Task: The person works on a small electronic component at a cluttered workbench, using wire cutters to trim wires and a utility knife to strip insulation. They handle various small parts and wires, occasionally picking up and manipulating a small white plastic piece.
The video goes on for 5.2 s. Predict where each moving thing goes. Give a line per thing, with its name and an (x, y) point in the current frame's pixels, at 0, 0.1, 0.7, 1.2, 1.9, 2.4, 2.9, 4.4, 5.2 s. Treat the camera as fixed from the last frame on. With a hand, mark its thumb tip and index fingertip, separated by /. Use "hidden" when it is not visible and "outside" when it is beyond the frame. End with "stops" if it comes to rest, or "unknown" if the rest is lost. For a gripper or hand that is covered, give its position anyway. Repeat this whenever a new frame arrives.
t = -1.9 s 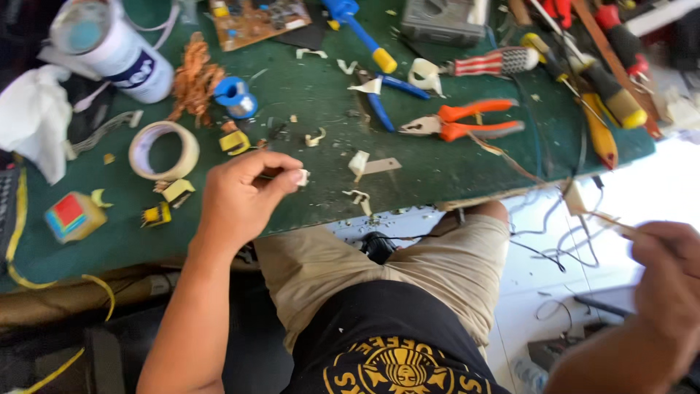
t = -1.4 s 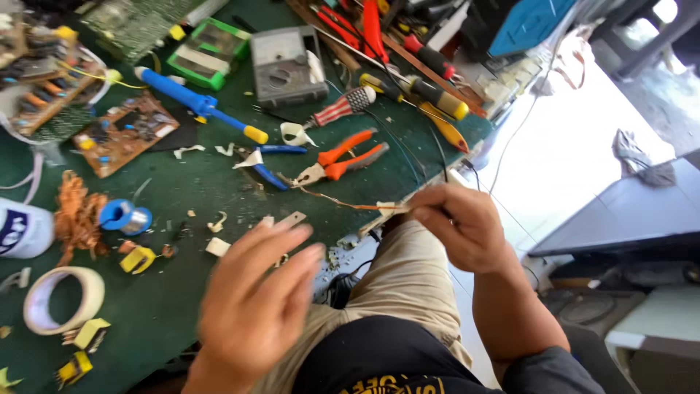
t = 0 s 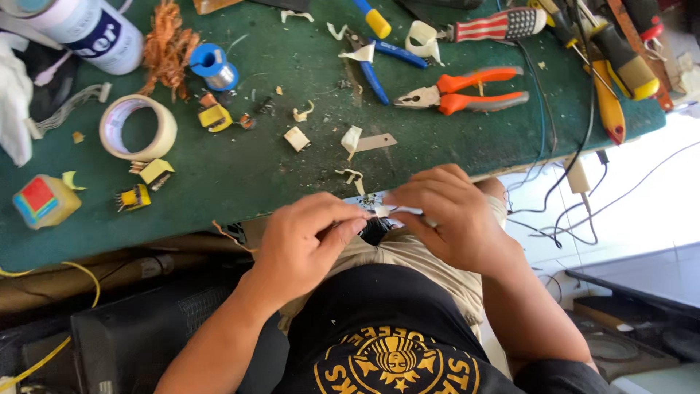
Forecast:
thin copper wire strand: (366, 217) (373, 222) (368, 211) (394, 227) (411, 181) (332, 191) (388, 228) (350, 221) (340, 228)
left hand: (362, 220)/(370, 214) (367, 226)/(378, 223) (351, 215)/(360, 215) (380, 238)/(381, 232) (311, 229)/(315, 251) (255, 186)/(274, 165) (356, 238)/(380, 226) (349, 230)/(360, 237) (335, 230)/(351, 223)
right hand: (393, 214)/(388, 201) (389, 235)/(387, 201) (427, 220)/(427, 214) (412, 227)/(405, 222) (463, 149)/(462, 151) (419, 227)/(414, 219) (424, 187)/(433, 199) (355, 226)/(352, 219) (356, 235)/(347, 228)

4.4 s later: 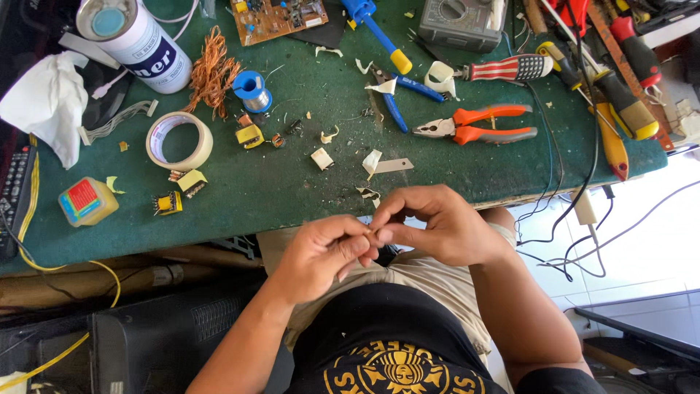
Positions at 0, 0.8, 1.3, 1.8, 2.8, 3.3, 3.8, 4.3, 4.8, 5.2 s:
thin copper wire strand: (371, 233) (364, 238) (367, 255) (370, 197) (383, 218) (372, 199) (366, 194) (367, 193) (370, 195) (372, 197)
left hand: (369, 242)/(378, 250) (357, 240)/(373, 234) (359, 252)/(354, 229) (367, 201)/(364, 190) (373, 216)/(376, 215) (361, 203)/(371, 202) (351, 192)/(361, 191) (357, 197)/(366, 195) (360, 192)/(373, 191) (361, 195)/(362, 193)
right hand: (376, 238)/(374, 230) (379, 244)/(371, 238) (377, 263)/(379, 257) (377, 199)/(377, 192) (394, 189)/(384, 188) (380, 187)/(377, 185) (375, 214)/(371, 217) (378, 193)/(377, 192) (374, 196)/(380, 195) (381, 200)/(385, 176)

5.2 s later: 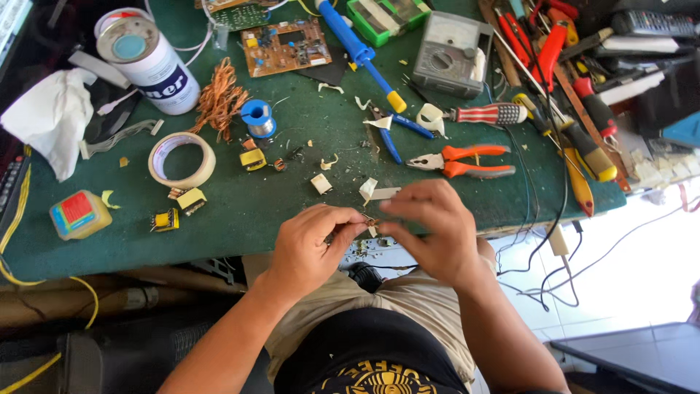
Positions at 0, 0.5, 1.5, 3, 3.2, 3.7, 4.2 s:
thin copper wire strand: (371, 222) (357, 222) (203, 91) hidden hidden hidden hidden
blue solder spool: (259, 118) (259, 118) (259, 118) (287, 87) stops
small copper-wound coil piece: (280, 164) (280, 164) (296, 139) (328, 98) (327, 98) (322, 108) hidden
left hand: (361, 220)/(362, 217) (345, 224)/(359, 221) (196, 98)/(192, 96) (297, 93)/(277, 62) (275, 135)/(253, 109) (268, 141)/(254, 118) (319, 104)/(320, 96)
right hand: (379, 225)/(383, 203) (361, 228)/(360, 217) (298, 147)/(287, 135) (327, 111)/(321, 93) (328, 110)/(321, 89) (324, 115)/(321, 97) (346, 115)/(352, 87)

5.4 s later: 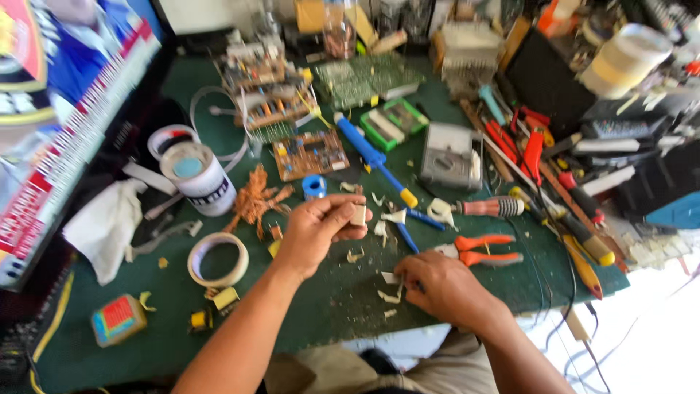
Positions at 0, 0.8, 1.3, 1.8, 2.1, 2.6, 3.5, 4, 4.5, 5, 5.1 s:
small white taped transformer bobbin: (358, 216) (362, 197) (360, 211) (359, 201) (360, 204) (365, 210) (354, 210) (359, 206) (348, 257) (380, 300) (381, 302)
utility knife blade: (392, 278) hidden hidden hidden hidden hidden hidden hidden hidden (411, 284) (408, 286)
left hand: (351, 212)/(363, 202) (354, 199)/(361, 188) (351, 206)/(357, 202) (353, 208)/(354, 191) (357, 215)/(351, 190) (363, 222)/(362, 200) (345, 209)/(339, 187) (358, 211)/(351, 196) (344, 254)/(352, 244) (379, 305)/(382, 287) (380, 308)/(381, 289)
right hand: (414, 291)/(399, 277) (399, 176)/(398, 172) (369, 222)/(369, 210) (371, 211)/(372, 204) (375, 209)/(375, 206) (375, 206)/(376, 199) (374, 215)/(369, 198) (368, 220)/(368, 210) (390, 310)/(387, 297) (418, 290)/(416, 278) (413, 297)/(409, 292)

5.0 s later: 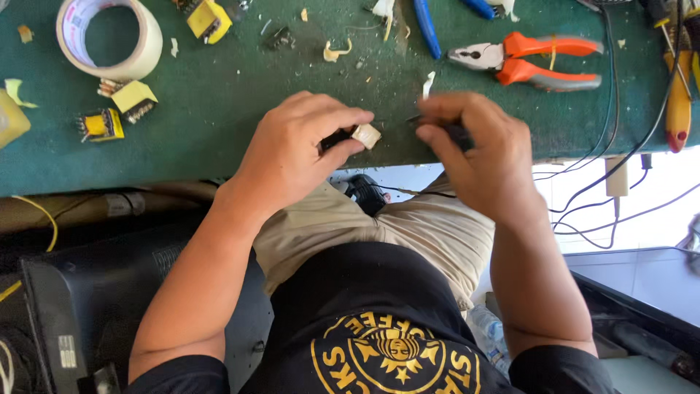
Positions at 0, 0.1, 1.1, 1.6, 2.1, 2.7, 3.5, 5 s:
small white taped transformer bobbin: (365, 136) (366, 137) (359, 140) (364, 139) (364, 140) (366, 139) (365, 137) (363, 155)
utility knife blade: (416, 117) (411, 119) (372, 137) (379, 139) (373, 144) (372, 145) (373, 141) (407, 87)
left hand: (362, 142)/(370, 116) (363, 146)/(368, 120) (358, 144)/(359, 128) (358, 146)/(359, 132) (360, 148)/(361, 130) (360, 147)/(360, 132) (363, 147)/(359, 132) (360, 164)/(364, 136)
right hand: (424, 126)/(426, 107) (414, 135)/(410, 128) (382, 134)/(369, 136) (396, 137)/(386, 141) (377, 153)/(376, 152) (370, 158)/(375, 159) (382, 138)/(378, 156) (376, 156)/(374, 151)

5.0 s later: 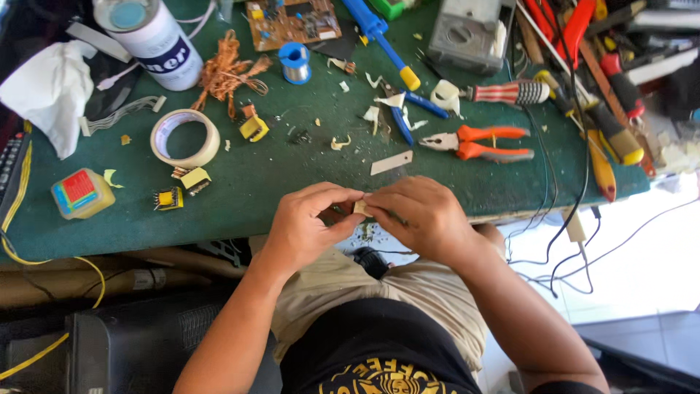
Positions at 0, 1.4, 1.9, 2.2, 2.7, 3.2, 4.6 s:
small white taped transformer bobbin: (361, 208) (379, 215) (370, 208) (368, 224) (368, 221) (360, 217) (377, 228)
left hand: (360, 216)/(361, 195) (375, 220)/(372, 201) (377, 231)/(369, 198) (377, 239)/(374, 210) (366, 231)/(358, 200) (361, 227)/(353, 201) (376, 233)/(368, 218)
right hand: (370, 207)/(368, 204) (394, 206)/(391, 206) (386, 212)/(379, 217) (382, 224)/(377, 232) (385, 208)/(380, 217) (367, 225)/(378, 202) (382, 239)/(381, 225)

